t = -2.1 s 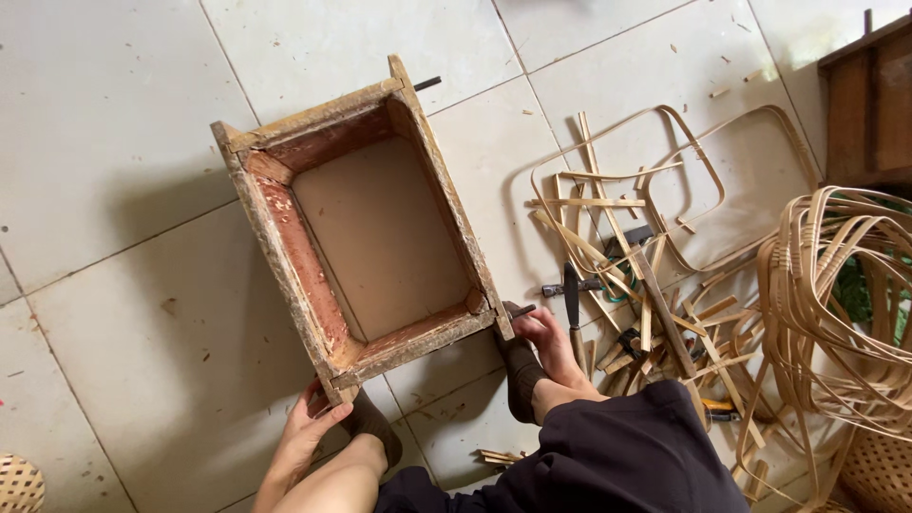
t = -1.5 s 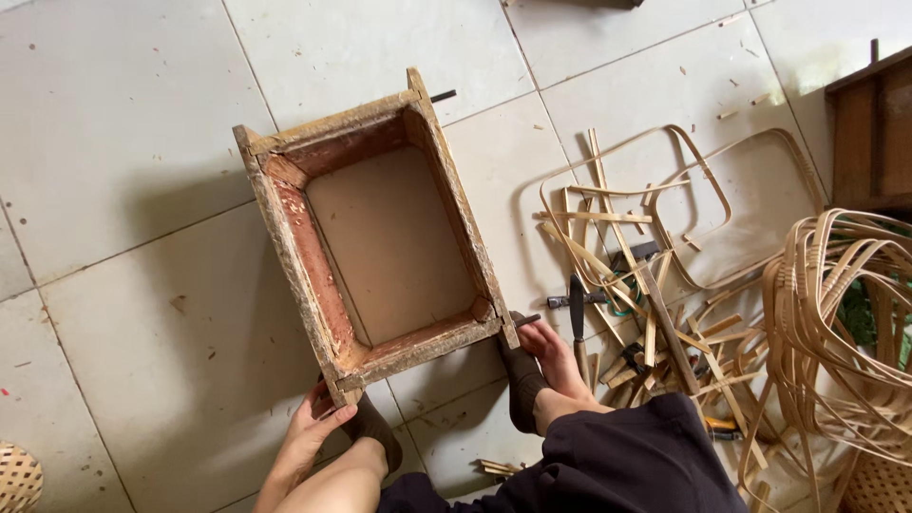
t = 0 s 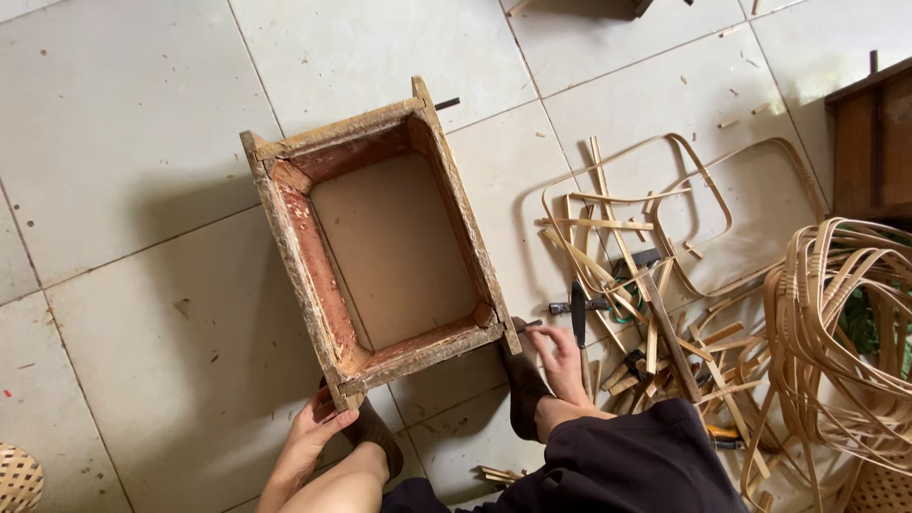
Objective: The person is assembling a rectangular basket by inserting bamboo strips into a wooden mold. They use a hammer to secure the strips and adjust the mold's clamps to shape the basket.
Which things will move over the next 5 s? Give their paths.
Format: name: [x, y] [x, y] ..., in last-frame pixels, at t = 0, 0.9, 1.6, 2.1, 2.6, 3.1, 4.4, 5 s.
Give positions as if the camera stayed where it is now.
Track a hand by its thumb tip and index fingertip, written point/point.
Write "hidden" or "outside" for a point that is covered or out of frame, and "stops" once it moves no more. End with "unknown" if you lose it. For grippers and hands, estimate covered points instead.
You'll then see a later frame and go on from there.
rectangular wooden mold: [386, 244] [386, 242] [382, 238] [374, 237] [370, 233] [378, 235] [390, 234] [397, 280]
dark metal socket wrench: [574, 306] [574, 306] [574, 306] [574, 306] [611, 271] hidden [547, 312] [528, 231]
left hand: [352, 414]/[342, 386] [352, 410]/[346, 393] [352, 412]/[349, 394] [353, 413]/[344, 395] [351, 411]/[346, 393] [350, 409]/[347, 394] [358, 391]/[353, 392] [362, 451]/[348, 447]
right hand: [535, 334]/[530, 326] [513, 319]/[511, 316] [515, 319]/[511, 312] [534, 310]/[529, 304] [594, 284]/[600, 267] [525, 327]/[513, 309] [521, 323]/[518, 319] [531, 362]/[536, 357]

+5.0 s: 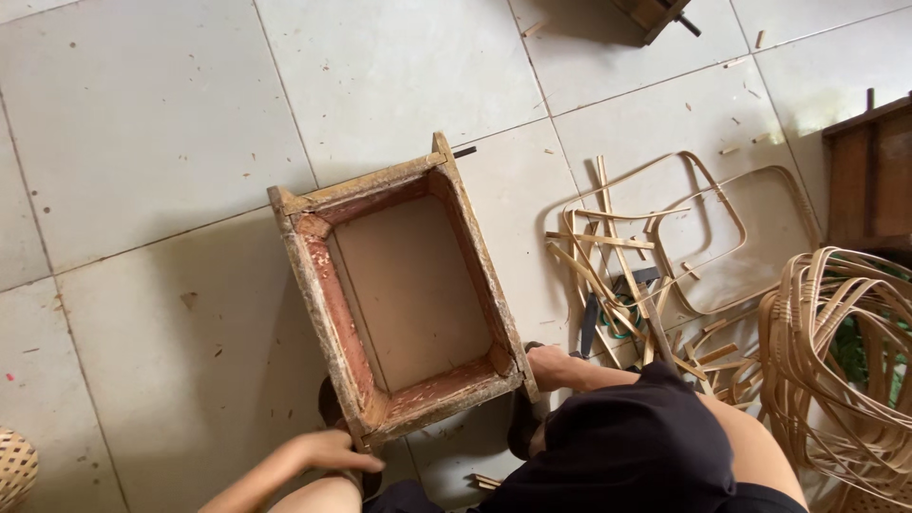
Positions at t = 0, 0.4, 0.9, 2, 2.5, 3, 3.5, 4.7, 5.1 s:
dark metal socket wrench: [538, 261] [529, 209] [518, 140] [473, 138] [475, 141] [482, 144] [485, 142] [474, 134] [484, 135]
left hand: [369, 465]/[354, 458] [275, 218]/[267, 227] [294, 205]/[291, 215] [290, 208]/[285, 221] [301, 207]/[294, 221] [306, 198]/[307, 210] [308, 195]/[305, 208] stops
right hand: [531, 380]/[536, 376] [546, 387]/[549, 386] [498, 154]/[492, 144] [453, 162]/[446, 150] [452, 147]/[434, 123] [455, 161]/[451, 156] [450, 162]/[446, 160] [444, 138]/[439, 137] [458, 152]/[459, 155]

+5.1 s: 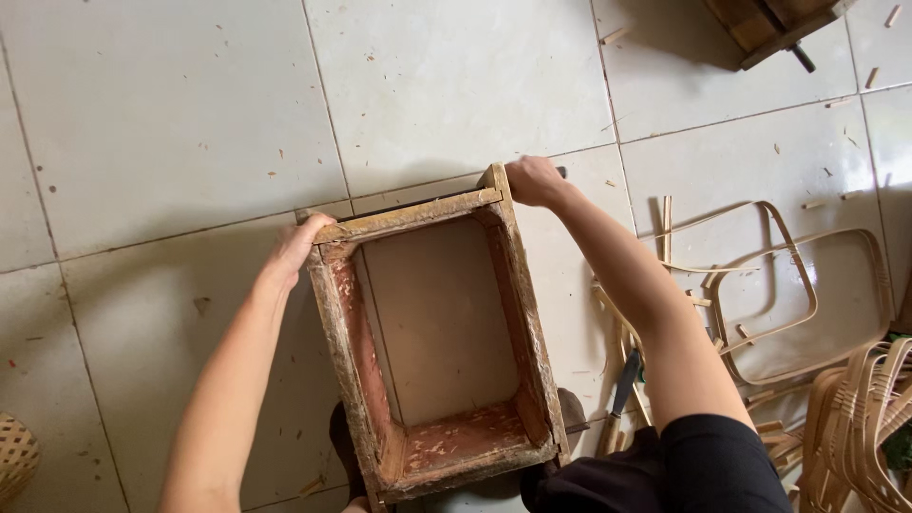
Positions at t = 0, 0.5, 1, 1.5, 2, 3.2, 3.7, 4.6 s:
rectangular wooden mold: [435, 342] [436, 341] [437, 342] [437, 341] [440, 339] [398, 322] [388, 322] [413, 270]
dark metal socket wrench: [547, 174] [599, 420] hidden hidden hidden [628, 386] hidden hidden
left hand: [330, 224]/[326, 234] [327, 216]/[327, 229] [330, 215]/[325, 222] [328, 216]/[325, 221] [331, 216]/[326, 223] [248, 296]/[221, 306] [248, 333]/[214, 306] [292, 334]/[253, 322]
right hand: [509, 181]/[510, 182] [595, 423]/[575, 404] [600, 418]/[583, 397] [566, 432]/[565, 431] [570, 418]/[570, 423] [620, 387]/[621, 370] [522, 414]/[516, 383] [536, 311]/[524, 323]

